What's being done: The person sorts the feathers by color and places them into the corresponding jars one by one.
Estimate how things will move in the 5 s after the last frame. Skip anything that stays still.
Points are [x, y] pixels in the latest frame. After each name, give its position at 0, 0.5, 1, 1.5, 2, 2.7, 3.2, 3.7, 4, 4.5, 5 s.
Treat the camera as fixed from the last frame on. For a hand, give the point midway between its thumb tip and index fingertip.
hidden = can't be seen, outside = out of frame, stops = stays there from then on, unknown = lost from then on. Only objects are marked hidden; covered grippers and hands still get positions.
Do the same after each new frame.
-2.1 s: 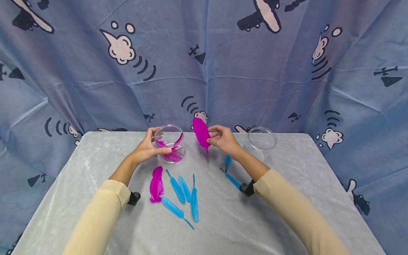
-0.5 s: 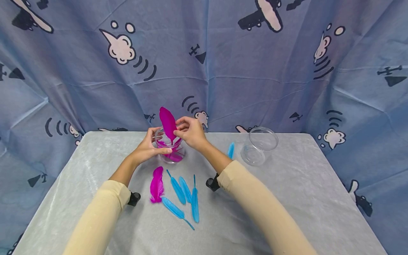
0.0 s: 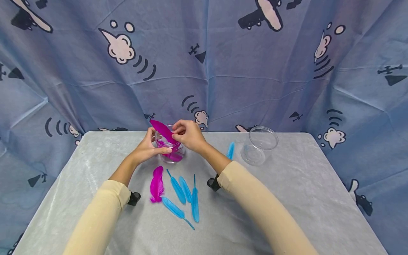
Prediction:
fluffy magenta feather: [157, 184] [157, 184] [157, 184] [157, 184] [157, 184] [156, 184] [156, 184] [156, 183] [156, 180] [162, 173] [167, 166]
right hand: [180, 133] [188, 129] [192, 145] [182, 163] [171, 178] [162, 188] [159, 193] [161, 193] [164, 190] [172, 180] [182, 167]

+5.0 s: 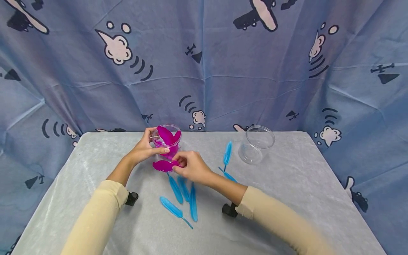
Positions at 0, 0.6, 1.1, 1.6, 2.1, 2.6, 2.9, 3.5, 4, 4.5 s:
fluffy magenta feather: [165, 166] [176, 135] [175, 121] [172, 131] [173, 135] stops
right hand: [179, 166] [194, 134] [192, 120] [185, 126] [182, 131] [180, 135] [180, 136] [195, 122] [243, 117] [269, 125]

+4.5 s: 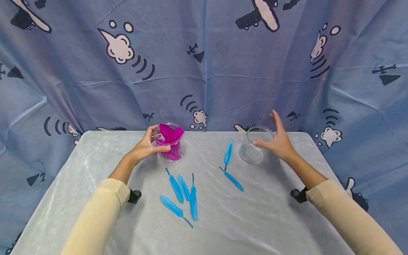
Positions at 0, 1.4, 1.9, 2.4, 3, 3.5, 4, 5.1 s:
blue feather: [175, 187] [175, 187] [175, 187] [175, 187] [177, 187] [178, 186] [200, 178] [250, 136]
left hand: [171, 136] [174, 156] [177, 168] [177, 170] [176, 171] [176, 171] [192, 167] [238, 135]
right hand: [270, 125] [268, 134] unknown

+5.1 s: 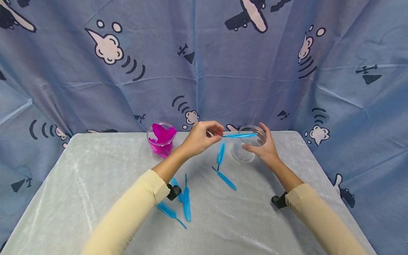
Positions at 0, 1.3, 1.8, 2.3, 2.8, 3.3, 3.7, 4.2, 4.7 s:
left hand: [230, 135] [248, 133] [253, 135] [250, 141] [221, 165] [192, 186] [178, 194] [170, 201] [169, 202]

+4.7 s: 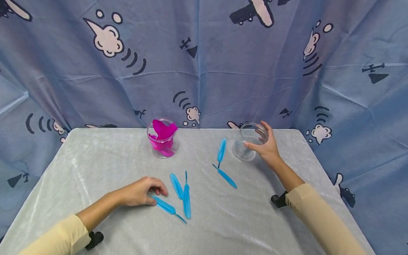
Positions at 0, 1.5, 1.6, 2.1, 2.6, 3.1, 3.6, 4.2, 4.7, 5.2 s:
blue feather: [167, 207] [187, 195] [190, 189] [214, 170] [230, 140] [239, 129] [244, 124] [250, 130] [252, 137] hidden
left hand: [169, 200] [188, 181] [192, 176] [214, 156] [225, 128] [234, 119] [240, 117] [250, 124] [256, 128] [257, 133]

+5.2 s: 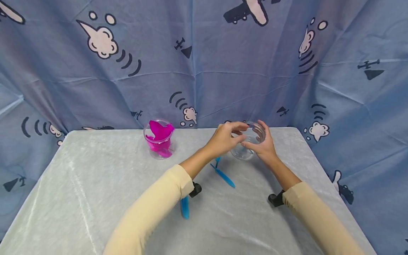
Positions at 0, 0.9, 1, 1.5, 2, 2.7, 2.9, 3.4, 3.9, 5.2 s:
blue feather: [175, 188] [175, 188] [175, 188] [175, 188] [175, 188] [175, 190] [175, 190] [180, 186] [197, 175] [238, 121]
left hand: [254, 132] [215, 152] [209, 156] [192, 168] [185, 179] [183, 181] [183, 180] [187, 171] [202, 161] [235, 113]

